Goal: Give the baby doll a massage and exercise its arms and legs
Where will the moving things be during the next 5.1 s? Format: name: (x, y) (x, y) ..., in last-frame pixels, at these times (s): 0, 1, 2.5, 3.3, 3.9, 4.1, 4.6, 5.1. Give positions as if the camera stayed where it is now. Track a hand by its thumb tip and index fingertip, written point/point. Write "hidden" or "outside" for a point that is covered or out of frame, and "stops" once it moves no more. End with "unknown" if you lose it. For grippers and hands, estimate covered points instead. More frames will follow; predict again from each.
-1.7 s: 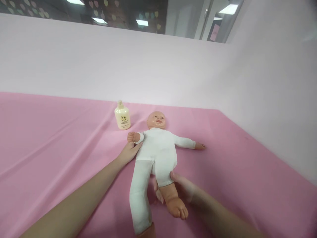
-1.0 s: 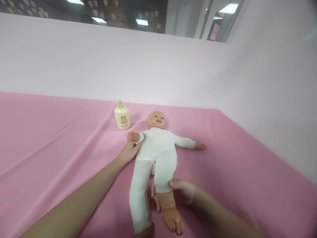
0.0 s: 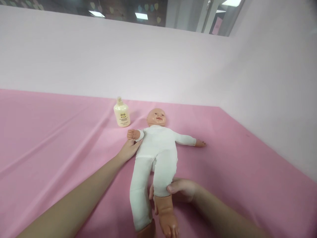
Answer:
right hand: (171, 189)/(154, 195) (169, 193)/(153, 198) (167, 199)/(152, 202) stops

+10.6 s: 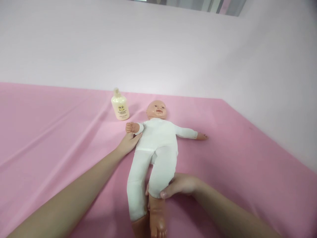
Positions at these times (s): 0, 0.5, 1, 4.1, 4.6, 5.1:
left hand: (143, 133)/(144, 134) (143, 133)/(144, 134) (143, 133)/(144, 133) (141, 132)/(144, 128) (138, 128)/(141, 128) (144, 138)/(146, 125)
right hand: (161, 201)/(147, 194) (161, 200)/(147, 194) (160, 201)/(146, 193) (169, 173)/(153, 189) outside/(162, 229) (176, 156)/(163, 168)

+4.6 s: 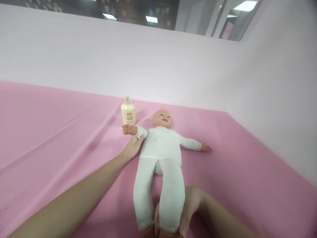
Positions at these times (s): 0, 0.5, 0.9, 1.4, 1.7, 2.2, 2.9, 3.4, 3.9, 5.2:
left hand: (144, 135)/(146, 135) (150, 145)/(152, 133) (143, 135)/(144, 131) (142, 134)/(143, 130) (149, 143)/(151, 132) (146, 138)/(148, 132) (149, 142)/(152, 133) (148, 140)/(149, 131) (142, 134)/(142, 130) (144, 136)/(146, 132)
right hand: outside (181, 165)/(168, 176) (183, 193)/(161, 201) (193, 214)/(167, 221) (187, 156)/(173, 168) (185, 182)/(161, 194) (184, 174)/(163, 183) (183, 175)/(161, 187) outside/(162, 227) (186, 220)/(160, 218)

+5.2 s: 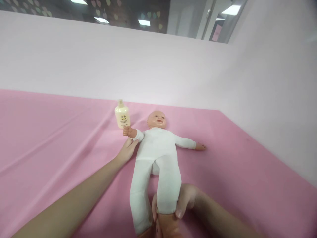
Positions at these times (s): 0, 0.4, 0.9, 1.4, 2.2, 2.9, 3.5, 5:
left hand: (139, 138)/(141, 134) (142, 142)/(142, 135) (142, 140)/(144, 140) (142, 140)/(144, 140) (142, 140)/(145, 139) (142, 140)/(145, 139) (142, 142)/(143, 135) (142, 142)/(142, 137)
right hand: (181, 220)/(156, 220) (174, 182)/(156, 188) (173, 191)/(152, 197) (173, 206)/(156, 203) (173, 206)/(153, 202) (172, 206)/(152, 203) (174, 165)/(158, 175) (170, 179)/(153, 187)

